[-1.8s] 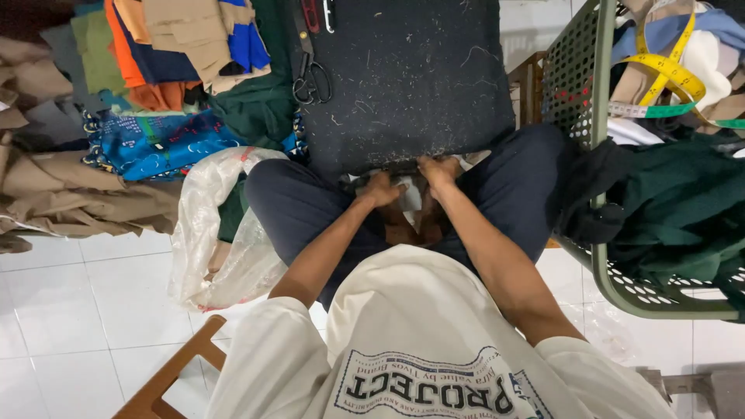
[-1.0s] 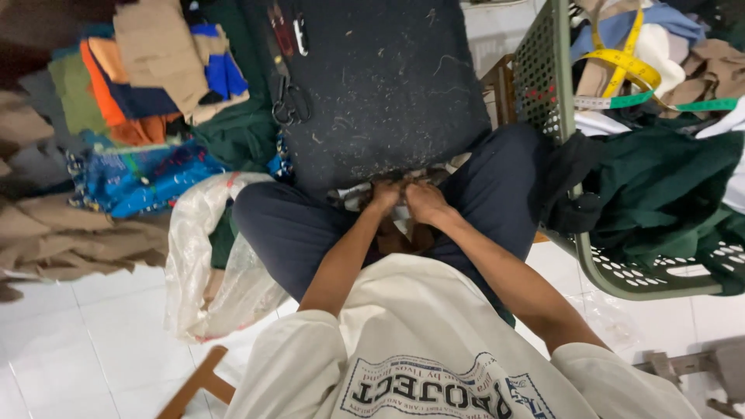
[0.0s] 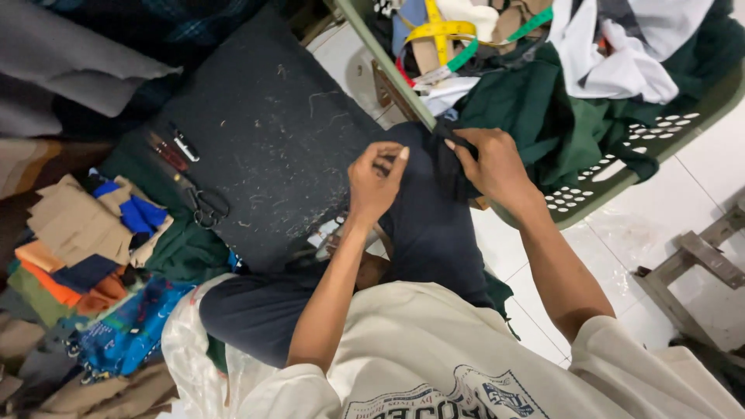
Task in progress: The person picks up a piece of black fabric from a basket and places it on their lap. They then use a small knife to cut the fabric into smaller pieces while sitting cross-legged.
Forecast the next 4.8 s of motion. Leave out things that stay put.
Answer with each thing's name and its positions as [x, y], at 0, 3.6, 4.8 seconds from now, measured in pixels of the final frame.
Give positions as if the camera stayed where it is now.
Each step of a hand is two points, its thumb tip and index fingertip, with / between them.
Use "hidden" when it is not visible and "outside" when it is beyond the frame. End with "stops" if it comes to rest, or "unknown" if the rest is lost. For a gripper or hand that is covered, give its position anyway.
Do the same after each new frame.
black fabric piece: [454, 145] [442, 36] [527, 2]
left hand: [406, 152]/[400, 148] outside outside
right hand: [455, 147]/[451, 132] [494, 60]/[508, 74] [552, 82]/[554, 83]

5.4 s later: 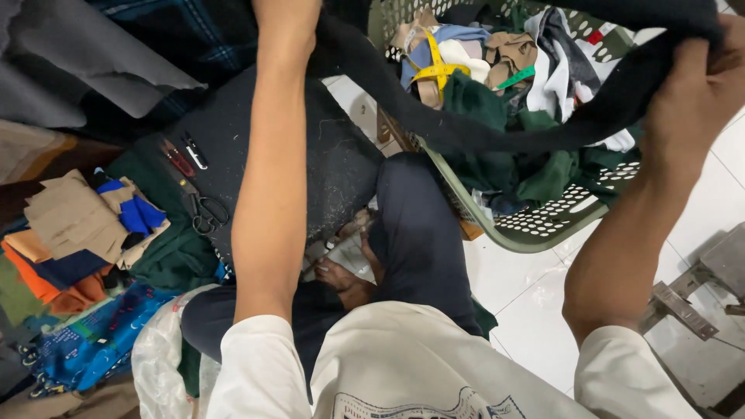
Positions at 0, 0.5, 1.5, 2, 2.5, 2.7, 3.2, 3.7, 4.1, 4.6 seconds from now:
black fabric piece: [489, 134] [360, 178] [231, 211] [204, 219] [219, 198] [233, 190] [230, 185] [222, 182] [194, 171] [198, 165]
left hand: outside/[313, 8] [194, 47]/[229, 81] [199, 202]/[202, 188] [133, 181]/[138, 221] [162, 175]/[167, 168] [209, 190]/[190, 166] [195, 164]/[189, 186] [119, 162]/[123, 196] [62, 175]/[81, 170] [80, 171]/[93, 153]
right hand: [695, 31]/[685, 30] [507, 31]/[500, 19] [217, 160]/[197, 153] [230, 192]/[198, 160] [240, 171]/[227, 150] [234, 148]/[249, 153] [228, 146]/[242, 142] [266, 136]/[257, 134] [278, 136]/[266, 140] [278, 126]/[252, 125]

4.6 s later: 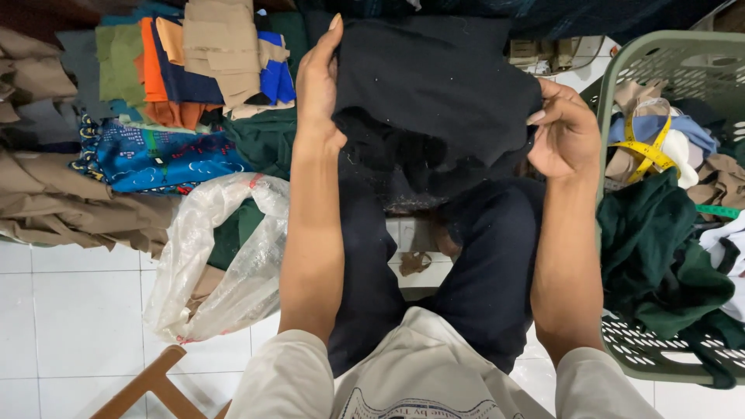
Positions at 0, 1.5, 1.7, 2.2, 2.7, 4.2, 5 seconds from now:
black fabric piece: [433, 99] [496, 94] [484, 97] [465, 90] [462, 111] stops
left hand: [335, 29]/[340, 15] [465, 114]/[461, 96] [458, 110]/[455, 70] [479, 124]/[470, 87] [487, 148]/[431, 133] [481, 135]/[429, 105] [485, 142]/[442, 104]
right hand: [533, 117]/[520, 101] [541, 101]/[561, 29] [525, 117]/[542, 37] [494, 121]/[526, 43] [506, 92]/[514, 63] [526, 81]/[516, 92] [521, 82]/[513, 100]

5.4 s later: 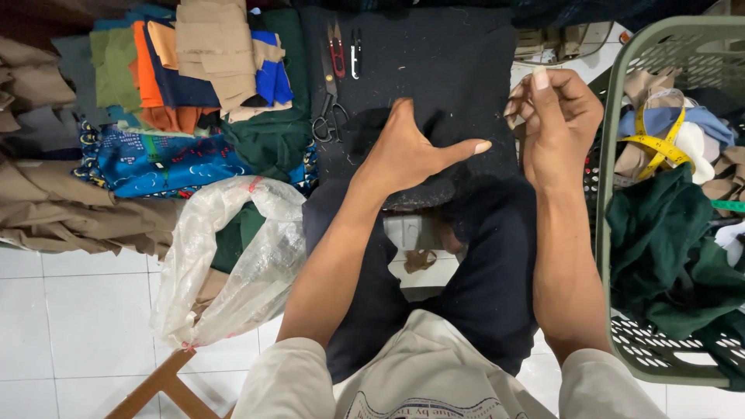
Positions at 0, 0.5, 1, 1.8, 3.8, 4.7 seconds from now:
black fabric piece: [461, 111] [466, 113] [463, 113] [444, 89] [467, 90] [424, 120]
left hand: [483, 144]/[431, 107] [487, 151]/[446, 104] [480, 154]/[455, 106] [462, 134]/[416, 111] [396, 80]/[394, 76] [387, 65]/[368, 30]
right hand: [537, 75]/[525, 90] [513, 84]/[507, 96] [530, 76]/[520, 97] [535, 74]/[546, 73] unknown

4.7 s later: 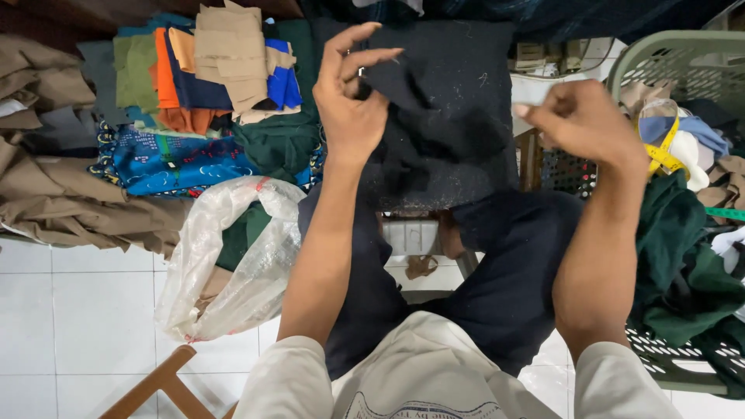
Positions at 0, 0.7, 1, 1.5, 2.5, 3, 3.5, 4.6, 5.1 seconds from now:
black fabric piece: [425, 116] [460, 115] [458, 103] [435, 123] [456, 161] [446, 157] [447, 159] [417, 151] [398, 162]
left hand: [392, 66]/[375, 32] [429, 112]/[421, 104] [377, 101]/[406, 60] [402, 80]/[424, 72] [454, 137]/[448, 126] [455, 131]/[425, 123] [456, 144]/[424, 129] [416, 148]/[415, 118] [423, 212]/[419, 196]
right hand: [520, 108]/[541, 131] [507, 79]/[537, 115] [519, 78]/[546, 113] [471, 125]/[457, 103] [473, 132]/[482, 144] [455, 134]/[456, 115] [466, 110]/[471, 130] [448, 154]/[458, 159] [390, 98]/[398, 107]

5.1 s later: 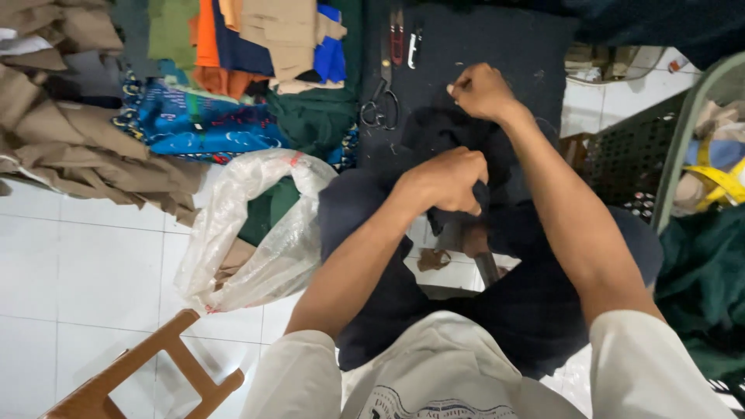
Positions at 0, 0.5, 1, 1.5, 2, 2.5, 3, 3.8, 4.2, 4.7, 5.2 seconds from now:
black fabric piece: [456, 157] [446, 140] [478, 152] [528, 157] [540, 160] [531, 172] [552, 142] [587, 151] [591, 161] stops
black and white thread snips: [414, 44] [417, 34] [442, 45] [624, 30] [625, 112] [658, 122] [715, 111] [710, 131] [658, 132] [655, 130] [651, 129]
left hand: [476, 214]/[473, 196] [460, 196]/[459, 183] [487, 165]/[499, 146] [547, 134]/[555, 102] [557, 137]/[561, 102] [567, 139]/[569, 129] [598, 106]/[602, 102] [602, 113]/[611, 99] [613, 131]/[623, 109] stops
right hand: [447, 87]/[453, 97] [412, 45]/[430, 42] [436, 59]/[446, 52] [564, 67]/[586, 74] [549, 124]/[555, 123] [573, 107]/[568, 121] [630, 79]/[615, 102] [705, 146]/[627, 112] [634, 146]/[645, 120] [631, 134]/[640, 120] [630, 135]/[633, 122]

